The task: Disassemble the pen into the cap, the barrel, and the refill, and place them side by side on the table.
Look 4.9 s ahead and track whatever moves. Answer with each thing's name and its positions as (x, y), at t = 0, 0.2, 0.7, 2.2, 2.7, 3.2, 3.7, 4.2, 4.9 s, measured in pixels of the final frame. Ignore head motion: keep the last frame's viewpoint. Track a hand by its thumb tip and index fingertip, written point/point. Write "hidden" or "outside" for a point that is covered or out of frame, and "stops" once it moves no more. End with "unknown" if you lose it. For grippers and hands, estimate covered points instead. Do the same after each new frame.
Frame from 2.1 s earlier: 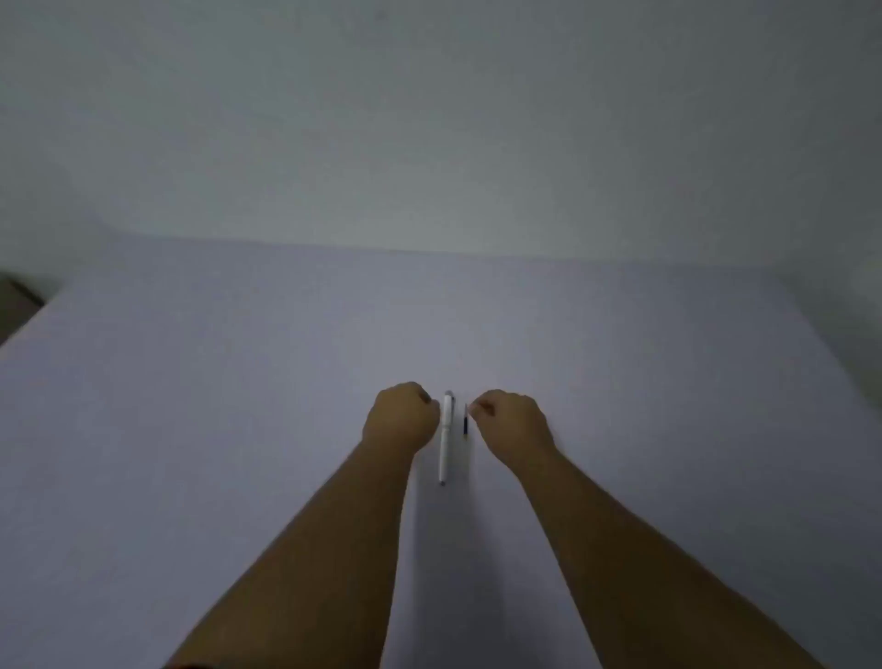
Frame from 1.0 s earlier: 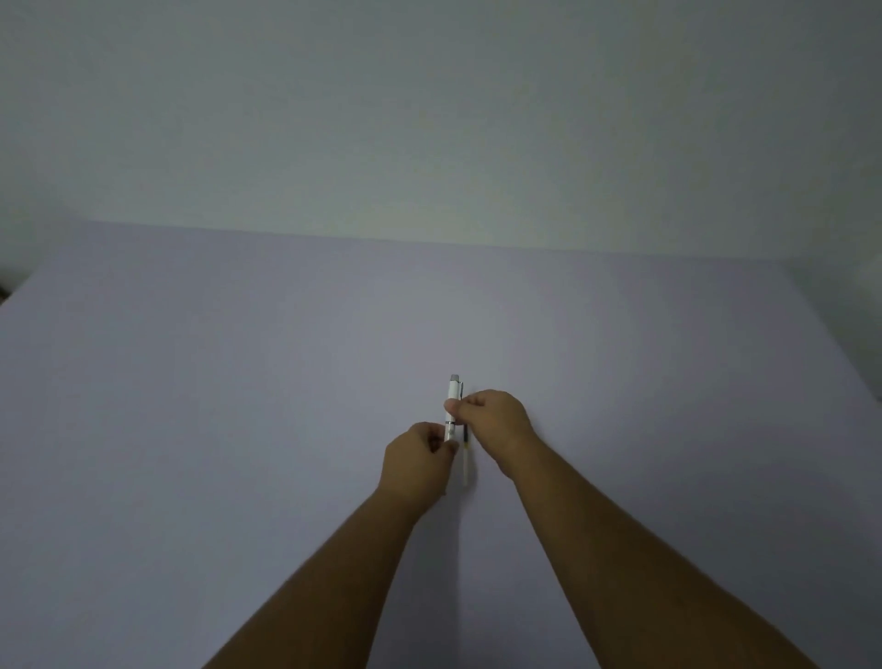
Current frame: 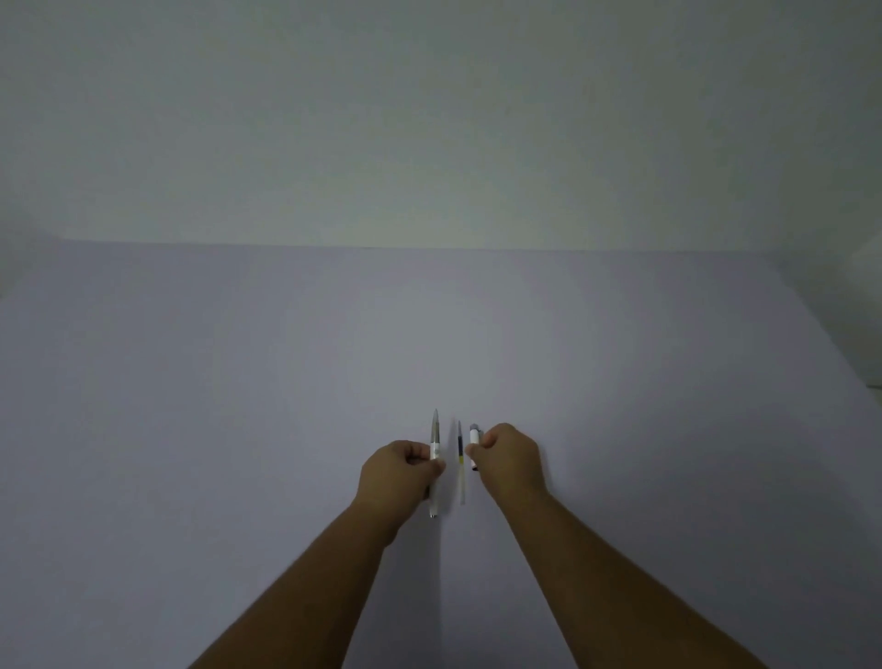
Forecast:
white pen barrel: (434, 480) (428, 488) (438, 480) (474, 478) (468, 460) (457, 447) (463, 452) (465, 457) (442, 467)
silver conical pen tip: (436, 426) (430, 435) (453, 421) (483, 413) (477, 397) (473, 387) (480, 391) (479, 395) (490, 452)
left hand: (437, 460)/(437, 462) (433, 467)/(431, 468) (447, 453)/(444, 457) (479, 449)/(486, 452) (474, 432)/(478, 441) (464, 421)/(468, 429) (470, 426)/(474, 433) (470, 430)/(476, 439) (450, 444)/(450, 446)
right hand: (473, 436)/(483, 448) (472, 436)/(483, 450) (430, 425)/(454, 443) (473, 412)/(467, 408) (466, 400)/(470, 398) (457, 384)/(462, 389) (468, 392)/(466, 391) (464, 394)/(465, 398) (480, 453)/(494, 447)

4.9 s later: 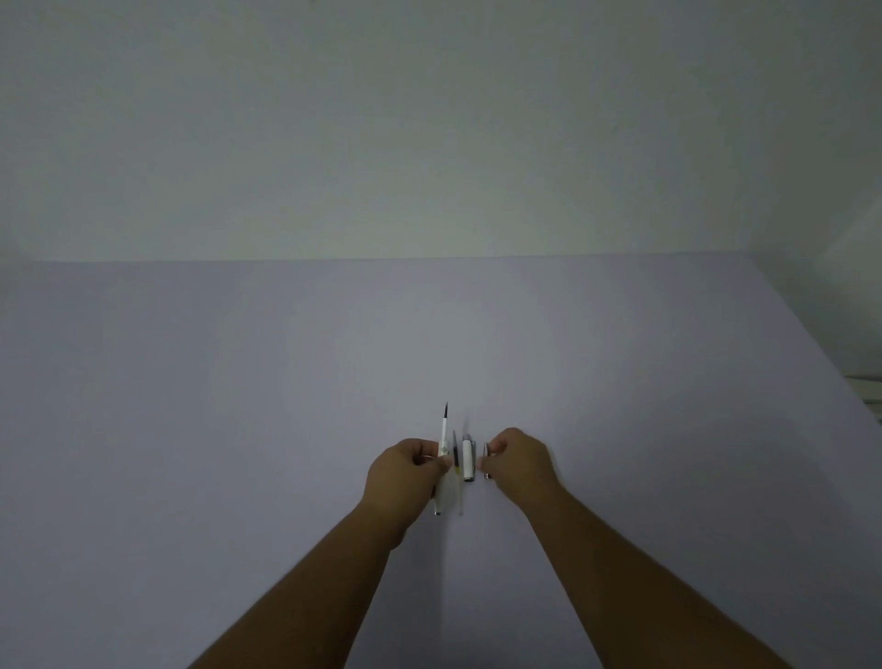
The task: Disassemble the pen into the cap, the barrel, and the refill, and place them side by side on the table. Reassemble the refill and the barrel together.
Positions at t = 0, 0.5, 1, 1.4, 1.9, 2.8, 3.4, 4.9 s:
white pen barrel: (440, 479) (444, 474) (433, 469) (434, 474) (436, 475) (428, 474) (418, 466) (449, 435)
white refill with black tip: (445, 426) (449, 425) (509, 407) (508, 464) (502, 466) hidden hidden (503, 471)
clear refill with dark ink: (458, 472) (458, 472) (458, 472) (458, 472) (458, 472) (450, 469) (454, 441) (482, 379)
left hand: (446, 455)/(446, 458) (448, 448)/(448, 449) (437, 448)/(432, 442) (439, 454)/(427, 450) (443, 451)/(426, 449) (426, 458)/(419, 451) (413, 460)/(409, 451) (450, 437)/(444, 432)
right hand: (476, 462)/(490, 455) (457, 412)/(460, 429) (509, 384)/(508, 394) (496, 441)/(505, 447) (494, 438)/(508, 445) (447, 450)/(456, 447) (457, 451)/(462, 444) (490, 367)/(490, 372)

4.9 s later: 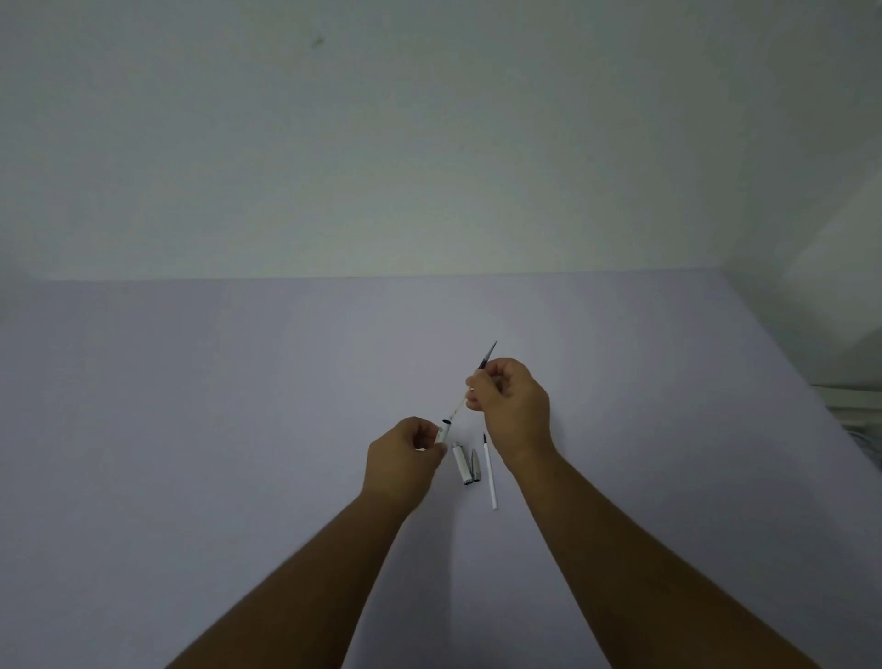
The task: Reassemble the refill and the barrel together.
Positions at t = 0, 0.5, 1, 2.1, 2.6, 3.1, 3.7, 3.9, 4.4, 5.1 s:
silver conical pen tip: (475, 465) (475, 465) (475, 465) (471, 406) (473, 384) (487, 377) (486, 377) (482, 381) (476, 391) (467, 399)
clear refill with dark ink: (471, 385) (472, 397) (454, 417) (440, 417) (455, 415) (460, 414) (460, 414) (460, 415) (459, 418) hidden
right hand: (478, 373)/(477, 377) (479, 386)/(477, 390) (467, 418)/(459, 414) (474, 401)/(468, 413) (475, 381)/(469, 384) (488, 374)/(483, 374) (486, 374)/(484, 375) (482, 378)/(478, 382) (473, 388)/(472, 387) (459, 399)/(462, 401)

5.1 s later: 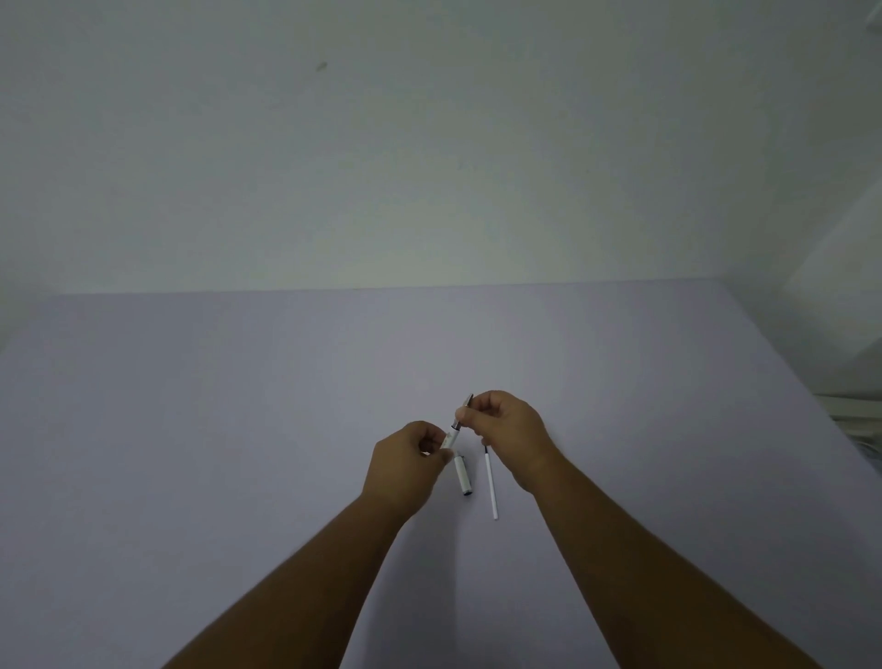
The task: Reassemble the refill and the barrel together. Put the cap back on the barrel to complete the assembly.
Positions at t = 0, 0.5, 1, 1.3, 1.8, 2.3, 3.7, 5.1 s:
white pen cap with clip: (463, 473) (463, 473) (463, 473) (463, 473) (463, 473) (463, 473) (463, 473) (462, 415)
left hand: (448, 445)/(443, 441) (450, 445)/(444, 441) (456, 445)/(449, 439) (456, 448)/(449, 443) (463, 451)/(456, 447) (461, 450)/(453, 446) (446, 445)/(436, 441) (448, 460)/(442, 459)

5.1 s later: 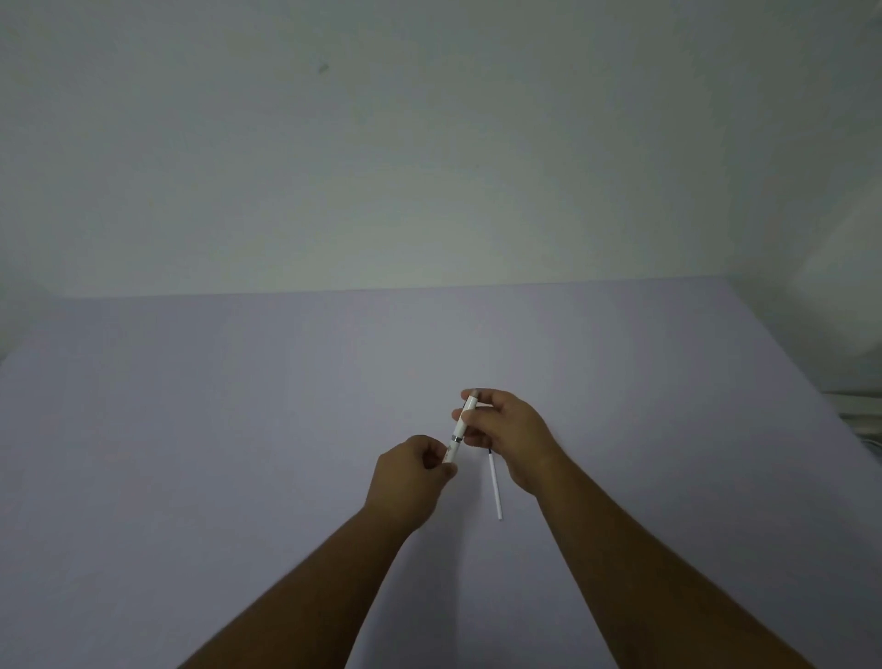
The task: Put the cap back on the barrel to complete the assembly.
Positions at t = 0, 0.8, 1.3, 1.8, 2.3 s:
white pen barrel: (449, 459) (450, 500) (458, 504) stops
white pen cap with clip: (466, 415) (453, 446) (454, 448) (460, 449) (451, 450)
white refill with black tip: (495, 481) (494, 479) (488, 482) (481, 483) (477, 484)
left hand: (452, 461)/(446, 459) (460, 487)/(450, 486) (464, 484)/(452, 483) (461, 482)/(450, 489) (457, 480)/(451, 494)
right hand: (463, 412)/(459, 396) (501, 462)/(499, 463) (487, 480)/(490, 472) (479, 482)/(485, 474) (476, 482)/(483, 477)

